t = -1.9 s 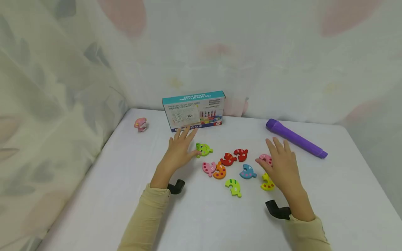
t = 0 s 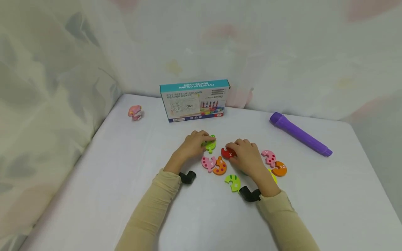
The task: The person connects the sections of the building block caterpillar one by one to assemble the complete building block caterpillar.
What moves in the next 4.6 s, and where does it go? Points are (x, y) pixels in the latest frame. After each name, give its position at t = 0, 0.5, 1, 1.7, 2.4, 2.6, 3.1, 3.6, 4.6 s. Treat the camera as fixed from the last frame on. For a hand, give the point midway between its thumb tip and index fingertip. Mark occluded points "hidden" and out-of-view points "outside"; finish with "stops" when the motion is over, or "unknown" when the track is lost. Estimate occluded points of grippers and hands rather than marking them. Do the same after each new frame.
red number 2 caterpillar piece: (228, 153) (212, 151) (207, 163) (212, 153) stops
orange spotted number 3 caterpillar piece: (220, 167) (220, 167) (220, 167) (220, 167) (220, 167) (220, 167) (220, 167) (219, 175) (226, 158)
right hand: (223, 154) (206, 153) (201, 164) (206, 156) (209, 156) (209, 157) (209, 156) (213, 176) (221, 160)

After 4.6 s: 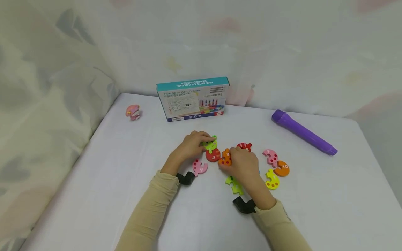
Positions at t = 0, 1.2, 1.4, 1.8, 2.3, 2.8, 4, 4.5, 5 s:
pink spotted number 4 caterpillar piece: (200, 167) (200, 167) (200, 167) (199, 168) (203, 170) (204, 176) (226, 149) stops
right hand: (221, 160) (198, 168) (191, 173) (194, 170) (200, 171) (200, 178) (221, 149) (220, 152) (228, 169)

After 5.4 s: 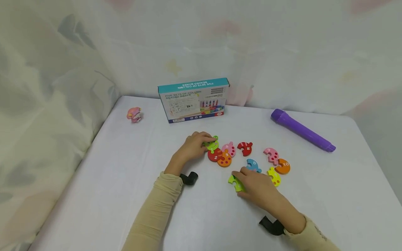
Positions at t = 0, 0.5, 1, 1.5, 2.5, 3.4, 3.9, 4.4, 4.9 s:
green striped number 5 caterpillar piece: (237, 183) (237, 162) (232, 141) stops
blue number 6 caterpillar piece: (253, 166) (253, 166) (253, 166) (253, 166) (253, 166) (252, 166) (246, 165) (246, 151) (243, 144)
red striped number 8 caterpillar piece: (246, 148) (246, 148) (246, 148) (246, 148) (246, 148) (246, 148) (246, 148) (257, 142) (258, 139)
right hand: (231, 187) (230, 164) (225, 142) (230, 141) (227, 142) (249, 167) (238, 166) (239, 152) (237, 144)

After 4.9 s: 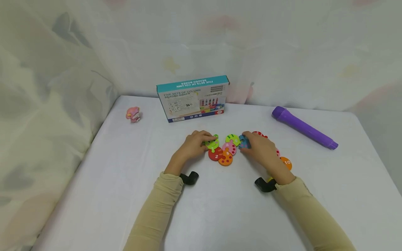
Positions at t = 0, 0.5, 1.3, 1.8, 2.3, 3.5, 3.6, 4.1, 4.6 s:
yellow spotted number 7 caterpillar piece: (275, 178) (275, 178) (275, 178) (275, 178) (275, 178) (256, 152) (255, 151) (253, 148) (253, 149)
right hand: (238, 142) (237, 146) (260, 140) (262, 143) (271, 163) (247, 152) (246, 150) stops

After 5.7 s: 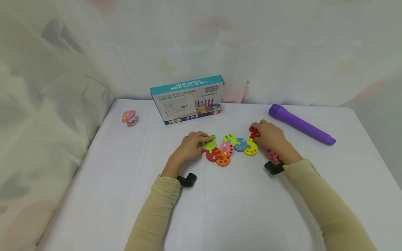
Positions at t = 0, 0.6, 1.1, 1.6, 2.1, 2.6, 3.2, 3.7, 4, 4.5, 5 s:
pink spotted number 9 caterpillar piece: (273, 155) (273, 155) (273, 155) (273, 155) (273, 155) (273, 155) (273, 151) (266, 133) (258, 130) (256, 131) (255, 131)
right hand: (249, 135) (250, 139) (247, 141) (246, 141) (256, 144) (266, 149) (266, 151) (258, 133) (251, 131) stops

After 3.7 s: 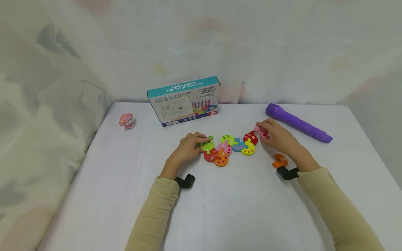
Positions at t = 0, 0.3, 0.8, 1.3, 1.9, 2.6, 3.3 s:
pink spotted number 9 caterpillar piece: (263, 132) (255, 129) stops
orange number 10 caterpillar tail piece: (280, 161) (280, 161) (280, 161) (280, 161) (280, 161) (278, 158) (264, 136)
right hand: (256, 133) (249, 130) (248, 131) (246, 133) (255, 135) (270, 159) (258, 136)

